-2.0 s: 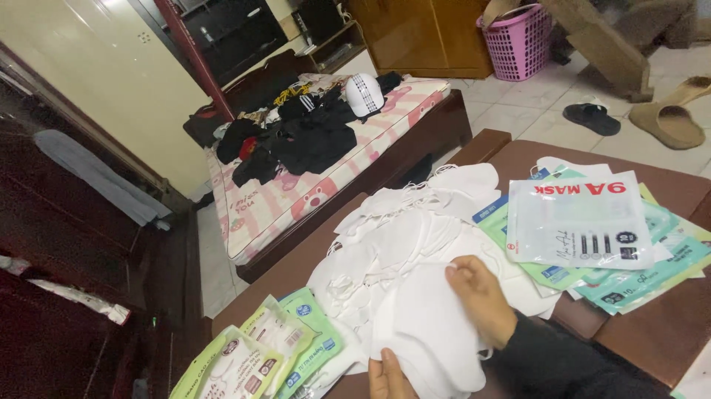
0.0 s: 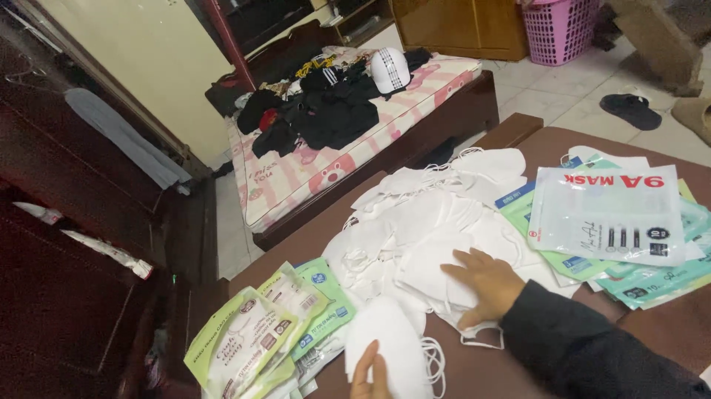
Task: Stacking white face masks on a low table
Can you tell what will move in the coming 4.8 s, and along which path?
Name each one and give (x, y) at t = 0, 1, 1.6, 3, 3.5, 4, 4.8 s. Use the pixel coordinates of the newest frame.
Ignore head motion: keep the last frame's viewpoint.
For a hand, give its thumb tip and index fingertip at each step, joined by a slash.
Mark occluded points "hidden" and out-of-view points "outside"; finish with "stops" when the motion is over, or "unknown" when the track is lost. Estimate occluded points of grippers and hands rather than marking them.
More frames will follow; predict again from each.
stack of white face masks: (387, 349) (419, 363) (412, 347) (409, 346) (410, 346) (397, 348) (416, 345)
white face mask: (435, 272) (421, 313) hidden hidden hidden hidden hidden
white face mask: hidden hidden hidden (453, 270) (456, 269) (411, 329) hidden
left hand: (379, 359)/(375, 343) (396, 346)/(395, 334) (397, 350)/(387, 336) stops
right hand: (462, 330)/(443, 266) (430, 297)/(434, 270) (456, 287)/(467, 241) (476, 289)/(493, 250) (489, 282)/(490, 262) (433, 350)/(430, 342) (484, 291)/(500, 253)

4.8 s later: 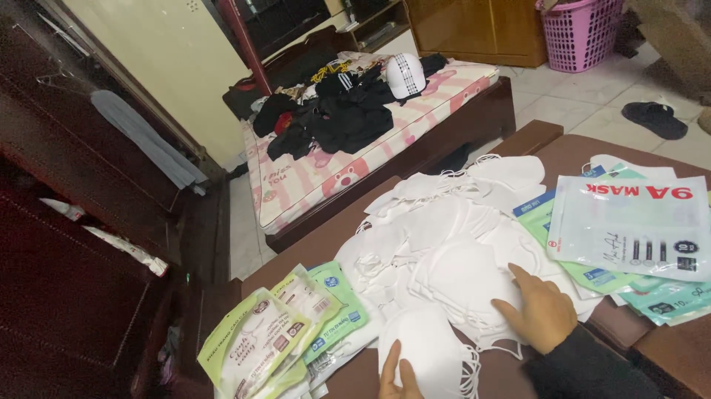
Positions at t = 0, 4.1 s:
left hand: (402, 360)/(395, 343) (389, 350)/(404, 347)
right hand: (495, 304)/(512, 265) (477, 297)/(464, 276)

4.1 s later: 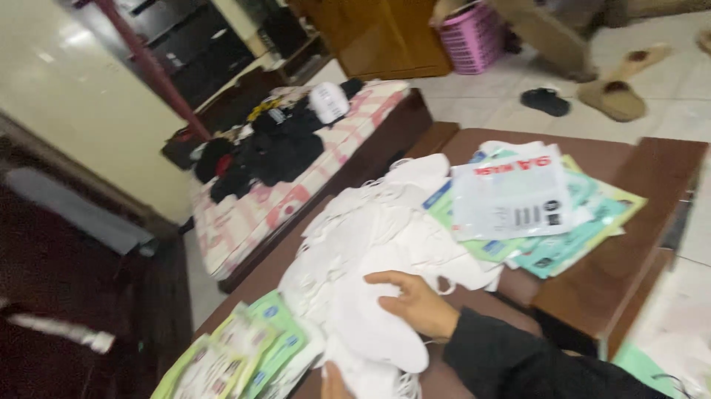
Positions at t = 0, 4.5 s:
right hand: (379, 299)/(366, 282) (378, 363)/(376, 349)

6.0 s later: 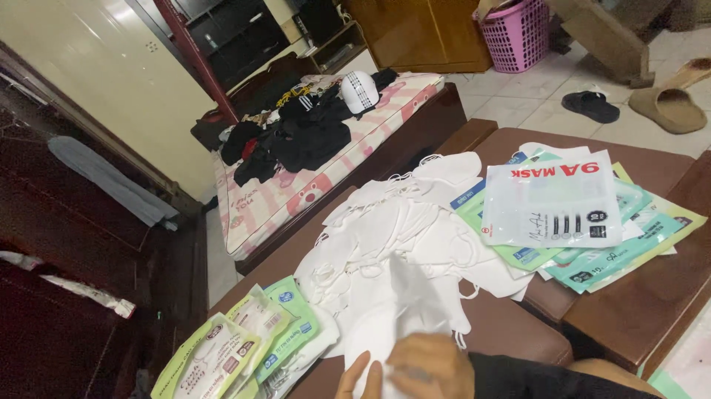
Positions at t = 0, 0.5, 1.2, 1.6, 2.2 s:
white face mask: hidden (433, 269) (390, 345) (388, 355) hidden
left hand: (383, 371)/(373, 358) (391, 388)/(364, 366) (360, 366)/(362, 358) (355, 368)/(347, 360) (351, 371)/(348, 359)
right hand: (386, 372)/(389, 364) (437, 297)/(447, 237) (407, 370)/(417, 362) (418, 343)/(403, 339) (433, 268)/(433, 262)

